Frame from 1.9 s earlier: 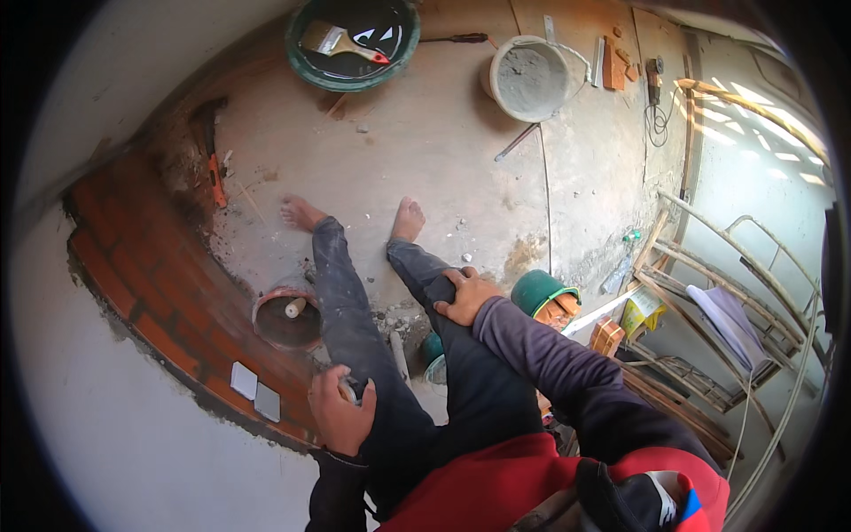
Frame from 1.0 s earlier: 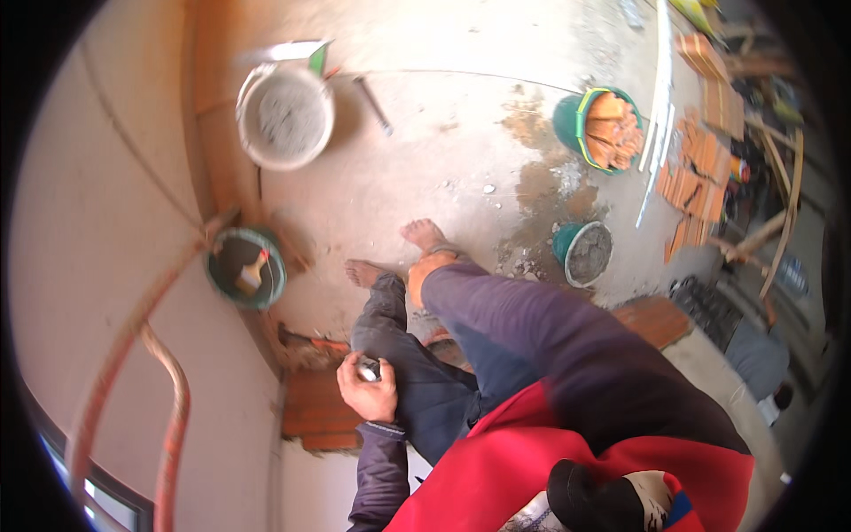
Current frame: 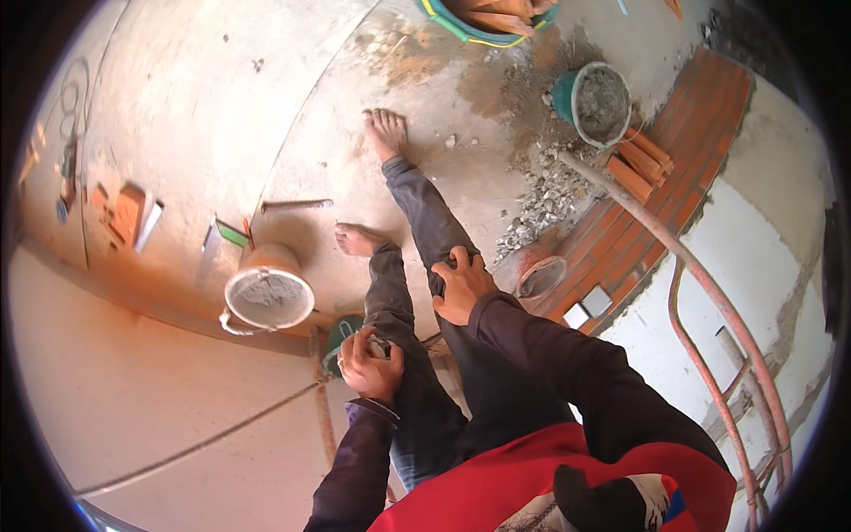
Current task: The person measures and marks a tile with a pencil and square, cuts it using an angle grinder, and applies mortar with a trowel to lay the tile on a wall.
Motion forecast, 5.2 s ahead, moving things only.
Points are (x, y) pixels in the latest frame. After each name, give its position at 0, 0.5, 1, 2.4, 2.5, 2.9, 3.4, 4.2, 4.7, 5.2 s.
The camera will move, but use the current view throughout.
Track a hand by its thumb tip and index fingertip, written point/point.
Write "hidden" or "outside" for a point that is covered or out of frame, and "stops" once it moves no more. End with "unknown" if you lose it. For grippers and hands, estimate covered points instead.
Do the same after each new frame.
yellow and silver tape measure: (378, 350) (389, 307) (406, 302) (435, 321) (435, 321) (434, 319) stops
small stack of terracotta tiles: hidden hidden hidden hidden hidden (352, 351) (356, 377) (372, 368) (362, 337) (346, 262)
left hand: (388, 345)/(372, 330) (405, 309)/(386, 286) (426, 302)/(388, 281) (362, 333)/(358, 334) (362, 333)/(358, 333) (362, 348)/(351, 349) (362, 373)/(351, 376) (357, 374)/(368, 365) (373, 332)/(349, 331) (345, 256)/(338, 260)
right hand: (441, 298)/(438, 269) (454, 278)/(457, 259) (390, 287)/(379, 280) (426, 311)/(419, 305) (426, 312)/(419, 305) (423, 309)/(416, 302) (418, 306)/(413, 300) (413, 309)/(406, 303) (414, 306)/(407, 299) (418, 307)/(413, 300)

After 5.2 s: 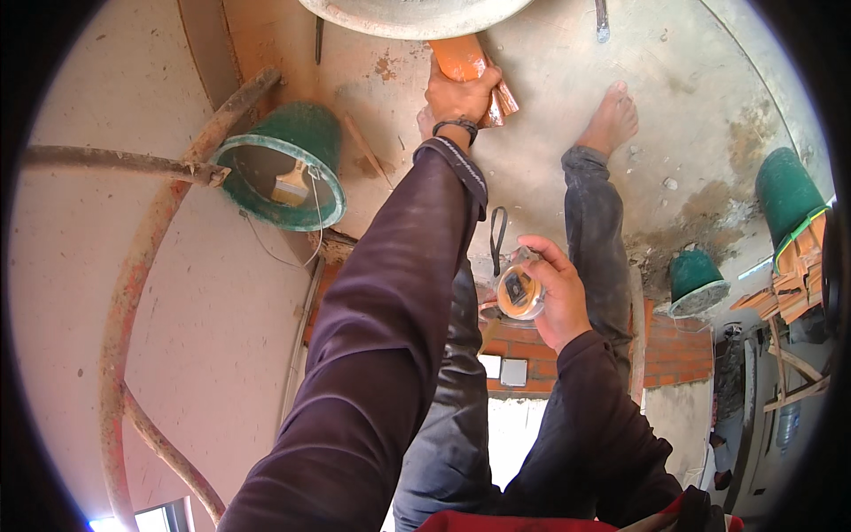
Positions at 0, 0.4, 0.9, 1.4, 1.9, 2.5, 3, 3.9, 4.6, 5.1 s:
yellow and silver tape measure: (520, 290) (517, 288) (501, 285) hidden hidden (539, 266) (516, 280) (508, 279) stops
small stack of terracotta tiles: (471, 72) (385, 92) (388, 106) (753, 222) (794, 259) hidden hidden hidden hidden hidden
rectangular terracotta tile: hidden hidden hidden hidden hidden (562, 205) (281, 182) (319, 154) (311, 164) (314, 156)
left hand: (496, 69)/(455, 55) (355, 88)/(413, 67) (381, 92)/(401, 87) (767, 240)/(752, 207) (810, 262)/(797, 250) (559, 156)/(577, 139) (268, 167)/(257, 159) (321, 148)/(314, 147) (301, 157)/(301, 154) (309, 144)/(312, 151)
right hand: (526, 263)/(521, 243) (525, 265)/(517, 242) (497, 264)/(494, 241) (507, 227)/(503, 208) (568, 200)/(554, 176) (554, 239)/(549, 217) (521, 249)/(515, 234) (513, 256)/(510, 237) stops

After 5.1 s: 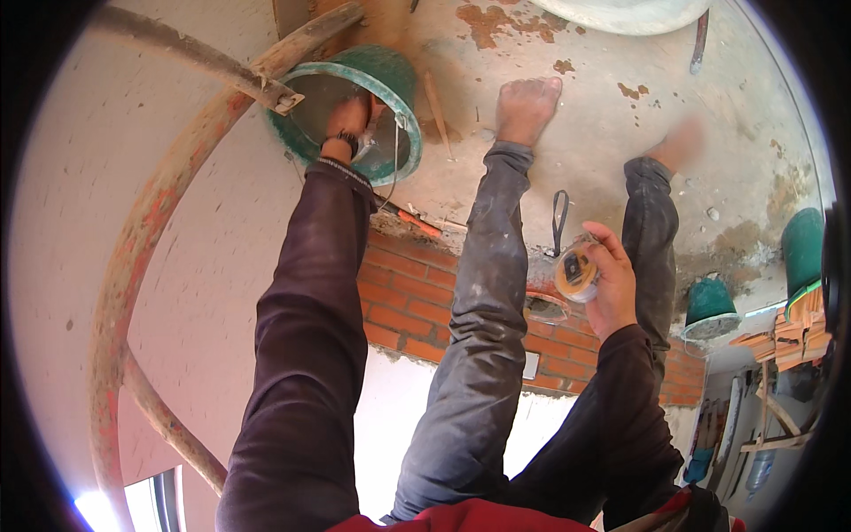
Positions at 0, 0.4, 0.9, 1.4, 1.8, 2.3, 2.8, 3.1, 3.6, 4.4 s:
yellow and silver tape measure: (577, 273) (575, 274) (578, 274) (578, 277) (585, 272) (592, 280) (575, 279) (582, 271) (622, 274) (683, 354)
rectangular terracotta tile: (372, 109) (363, 109) (333, 125) (352, 122) (340, 170) (341, 137) (362, 121) (356, 126) (352, 207) hidden
left hand: (370, 95)/(370, 103) (355, 72)/(369, 74) (323, 97)/(343, 83) (350, 81)/(343, 76) (298, 122)/(311, 125) (314, 91)/(305, 97) (373, 90)/(369, 85) (363, 108)/(356, 101) (343, 202)/(362, 167) unknown
right hand: (587, 246)/(585, 227) (586, 248)/(583, 228) (590, 247)/(587, 228) (591, 249)/(586, 230) (598, 242)/(593, 223) (606, 248)/(602, 230) (587, 251)/(583, 233) (595, 243)/(591, 224) (641, 244)/(637, 225) (699, 340)/(699, 324)

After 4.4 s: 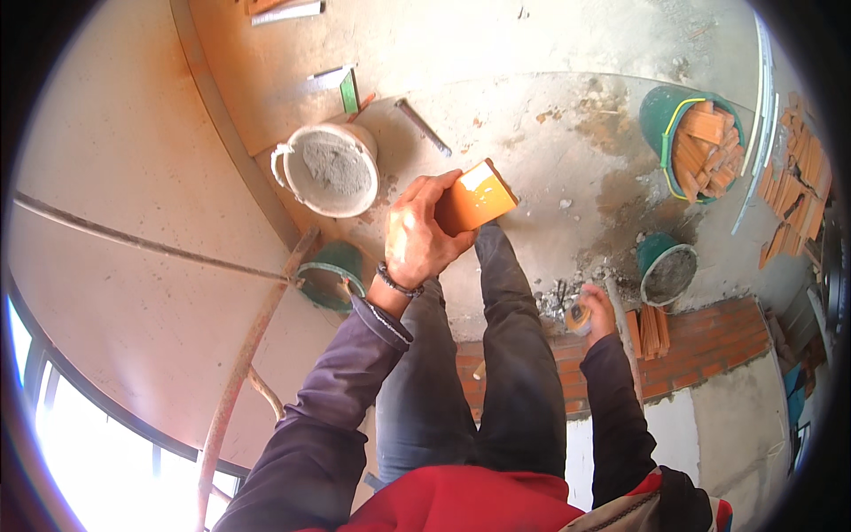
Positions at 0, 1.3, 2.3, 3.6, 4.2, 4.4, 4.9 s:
yellow and silver tape measure: (578, 317) outside outside outside (319, 6) (323, 14) (307, 41)
rectangular terracotta tile: (475, 198) (313, 36) outside stops
left hand: (469, 227)/(457, 174) (324, 26)/(311, 47) (311, 20)/(316, 29) outside/(293, 1) outside (314, 4)/outside (307, 30)/(312, 23)
right hand: (584, 297)/(582, 287) outside outside (295, 2)/(311, 2) outside/(317, 9) outside outside

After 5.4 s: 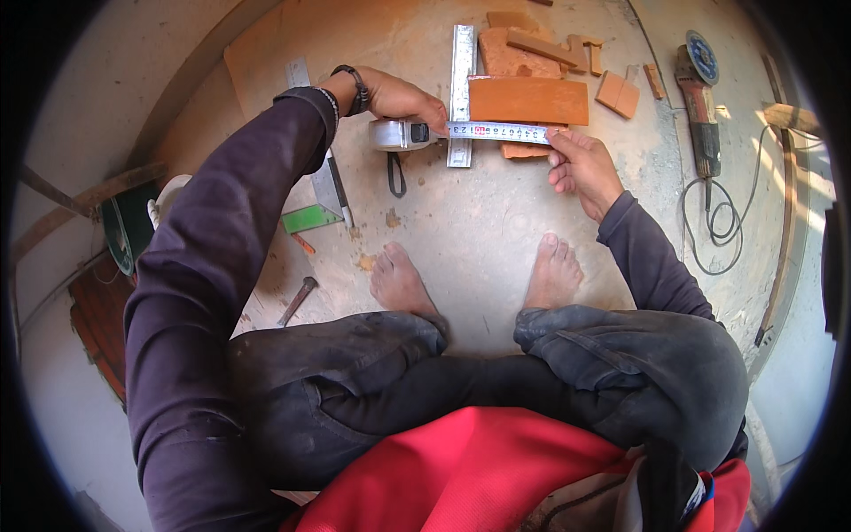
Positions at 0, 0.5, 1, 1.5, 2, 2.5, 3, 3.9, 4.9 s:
thin gray marking pencil: hidden hidden hidden (608, 180) (619, 172) (608, 109) (576, 102) (579, 110) (579, 111)
left hand: (443, 132)/(440, 132) (448, 121)/(441, 129) (443, 124)/(442, 125) (447, 121)/(442, 123) stops
right hand: (549, 131)/(544, 145) (552, 130)/(547, 146) (583, 139)/(580, 147) (609, 179)/(611, 176) (613, 163)/(610, 153) (595, 109)/(585, 106) (560, 102)/(561, 104) (564, 110)/(570, 112) (562, 112)/(570, 114)

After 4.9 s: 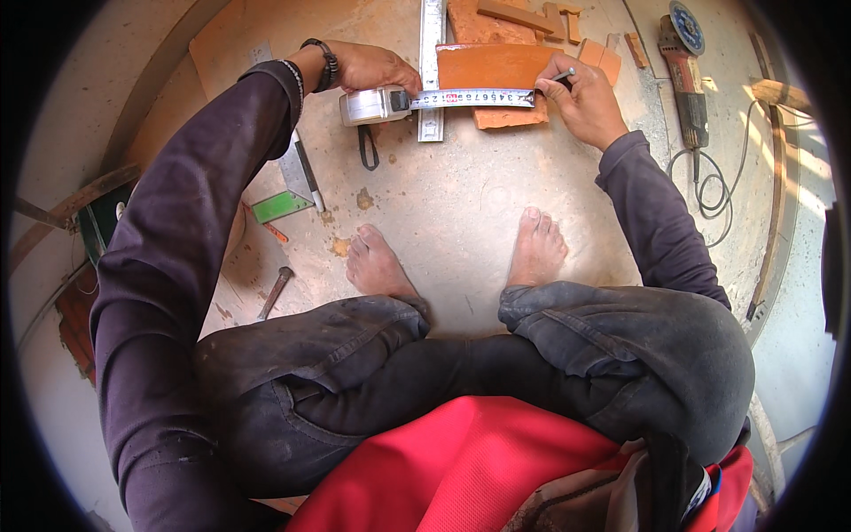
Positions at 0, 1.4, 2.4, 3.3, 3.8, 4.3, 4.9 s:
yellow and silver tape measure: (375, 105) (375, 106) (374, 106) (377, 207) (376, 238) (392, 212) (381, 209)
left hand: (418, 91)/(410, 99) (417, 91)/(412, 100) (417, 89)/(417, 100) (414, 203)/(411, 205) (408, 213)/(403, 191) (388, 205)/(386, 176) (293, 202)/(285, 205)

